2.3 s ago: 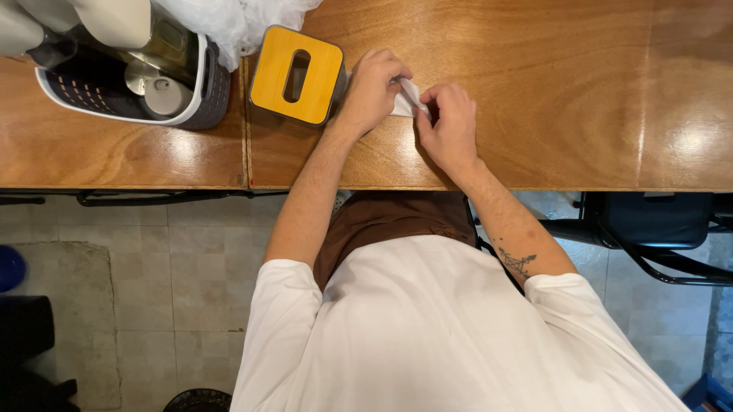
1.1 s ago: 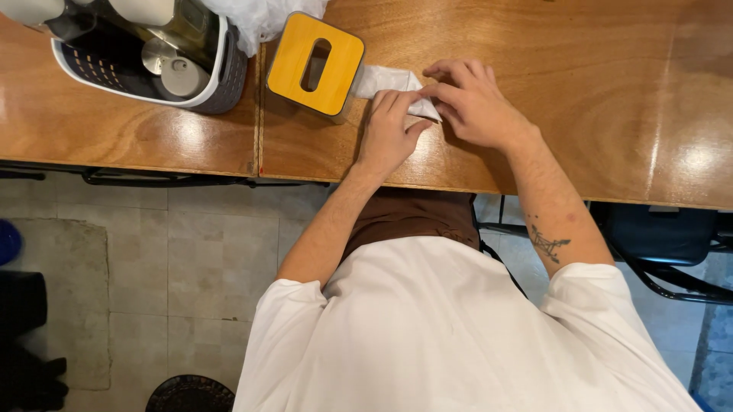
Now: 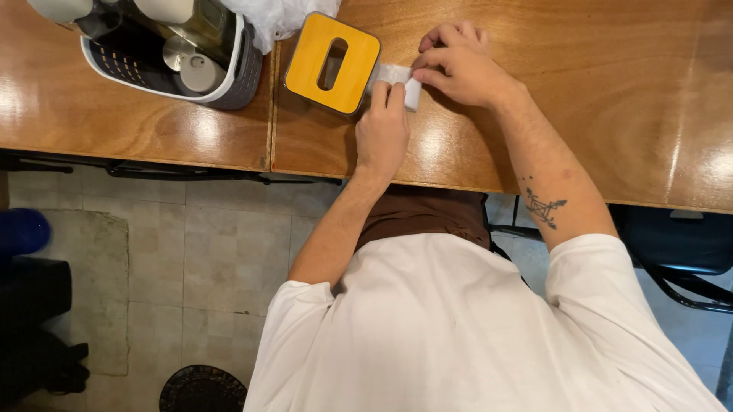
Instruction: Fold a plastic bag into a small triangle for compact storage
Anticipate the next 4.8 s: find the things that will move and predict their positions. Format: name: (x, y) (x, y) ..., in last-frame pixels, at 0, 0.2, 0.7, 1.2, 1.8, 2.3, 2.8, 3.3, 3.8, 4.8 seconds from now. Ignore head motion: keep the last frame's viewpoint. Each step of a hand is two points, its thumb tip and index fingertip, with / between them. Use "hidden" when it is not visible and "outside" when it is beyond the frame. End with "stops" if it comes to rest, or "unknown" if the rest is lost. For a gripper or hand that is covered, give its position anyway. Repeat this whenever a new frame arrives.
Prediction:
folded white plastic bag: (400, 84) (399, 84) (390, 87) (414, 100) (415, 98) (414, 100) (419, 106) (427, 112) (443, 107) (438, 120)
tissue box with yellow lid: (332, 64) (332, 64) (315, 52) (292, 55) stops
left hand: (400, 103)/(401, 94) (393, 110)/(398, 96) (356, 74)/(350, 56) (432, 148)/(428, 120) (428, 127)/(418, 126) (430, 130)/(420, 124) (418, 124)/(407, 120) (422, 131)/(425, 128) (438, 125)/(436, 104) (430, 111)/(424, 107)
right hand: (414, 78)/(414, 75) (412, 79)/(418, 71) (421, 122)/(408, 100) (429, 152)/(436, 129) (441, 122)/(438, 109) (444, 124)/(433, 112) (428, 115)/(422, 66) (431, 118)/(416, 109) (444, 103)/(449, 97) (451, 135)/(435, 138)

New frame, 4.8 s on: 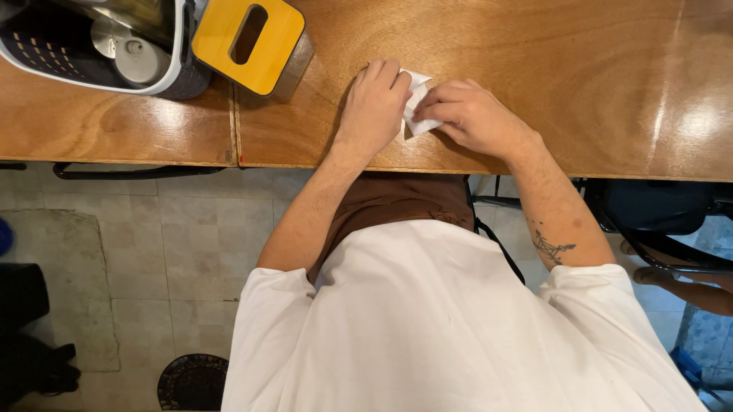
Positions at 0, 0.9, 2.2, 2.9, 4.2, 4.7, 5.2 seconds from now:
folded white plastic bag: (417, 103) (411, 94) (408, 77) (418, 90) (413, 99) (419, 102) (472, 22)
left hand: (408, 92)/(402, 89) (403, 81)/(399, 86) (391, 72)/(391, 82) (419, 120)/(425, 72) (423, 110)/(438, 85) (415, 97)/(426, 87) (391, 67)/(379, 23)
right hand: (432, 119)/(415, 123) (413, 96)/(426, 93) (406, 93)/(404, 78) (431, 88)/(423, 90) (416, 106)/(413, 100) (412, 107)/(421, 90) (483, 31)/(492, 15)

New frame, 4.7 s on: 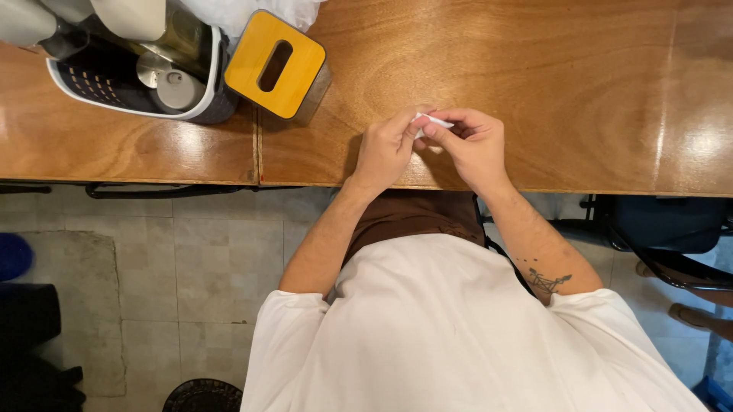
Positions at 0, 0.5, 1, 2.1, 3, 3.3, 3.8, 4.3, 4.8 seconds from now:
folded white plastic bag: (428, 124) (478, 52) (520, 3) stops
translucent plastic bag with handles: hidden hidden hidden (493, 71) (531, 44) (531, 55) (492, 74) (498, 84) (490, 90)
left hand: (426, 119)/(435, 109) (404, 93)/(393, 54) outside (386, 80)/(388, 31) (440, 94)/(445, 46) (432, 76)/(441, 55) (368, 70)/(360, 63) (351, 93)/(364, 83) (358, 93)/(373, 60)
right hand: (423, 128)/(431, 112) (486, 60)/(494, 45) (508, 77)/(525, 51) (576, 66)/(611, 30) (577, 122)/(627, 67) (582, 125)/(632, 61) (618, 108)/(636, 81) (660, 111)/(695, 92) (667, 111)/(696, 103)

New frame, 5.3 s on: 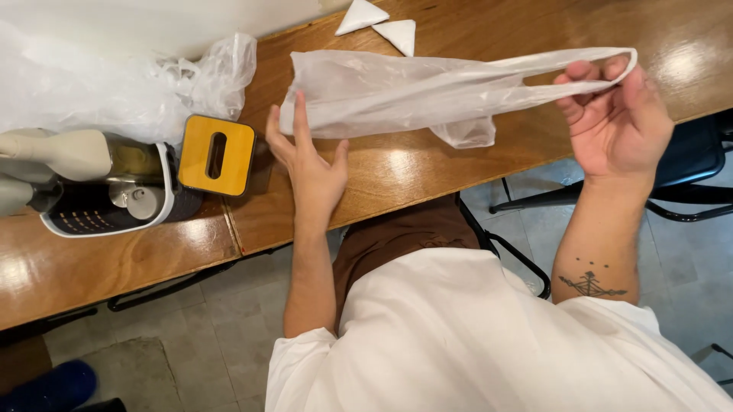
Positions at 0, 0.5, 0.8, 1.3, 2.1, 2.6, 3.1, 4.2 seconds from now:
translucent plastic bag with handles: (412, 95) (339, 108) (333, 110) (331, 109) (365, 103) (365, 106) (315, 131) (269, 142)
left hand: (347, 144)/(303, 96) (448, 162)/(431, 155) (424, 159)/(420, 164) (408, 165)/(405, 172) (401, 225)/(385, 202) (362, 176)/(350, 164) (373, 198)/(377, 198) (383, 174)/(380, 168)
right hand: (633, 72)/(608, 79) (433, 167)/(445, 145) (434, 163)/(440, 158) (431, 156)/(438, 149) (411, 121)/(414, 113) (424, 138)/(406, 137) (415, 132)/(396, 123) (415, 162)/(427, 127)

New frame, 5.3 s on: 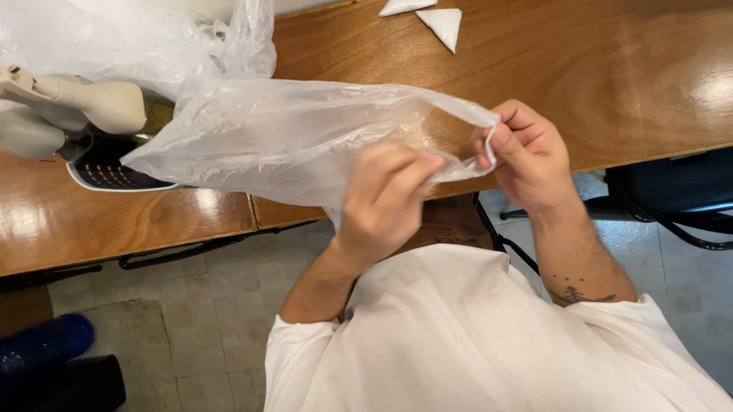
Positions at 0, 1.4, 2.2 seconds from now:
translucent plastic bag with handles: (304, 140) (438, 145) (405, 83)
left hand: (430, 168)/(440, 160) (296, 145)/(309, 129) (332, 170)/(336, 152)
right hand: (498, 131)/(488, 131) (620, 27)/(632, 41) (569, 76)/(588, 73)

